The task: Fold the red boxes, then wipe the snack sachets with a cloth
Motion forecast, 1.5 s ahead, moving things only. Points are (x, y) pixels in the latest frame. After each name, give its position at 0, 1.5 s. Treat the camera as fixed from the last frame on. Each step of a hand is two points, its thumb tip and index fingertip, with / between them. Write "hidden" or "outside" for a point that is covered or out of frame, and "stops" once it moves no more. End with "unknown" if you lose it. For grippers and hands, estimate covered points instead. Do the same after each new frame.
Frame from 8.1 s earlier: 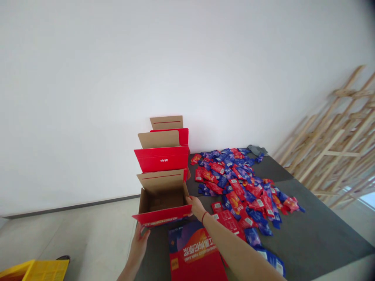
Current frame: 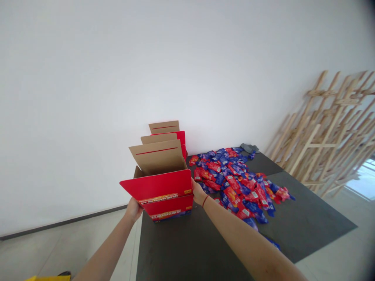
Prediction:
left hand: (147, 191)/(146, 189) outside

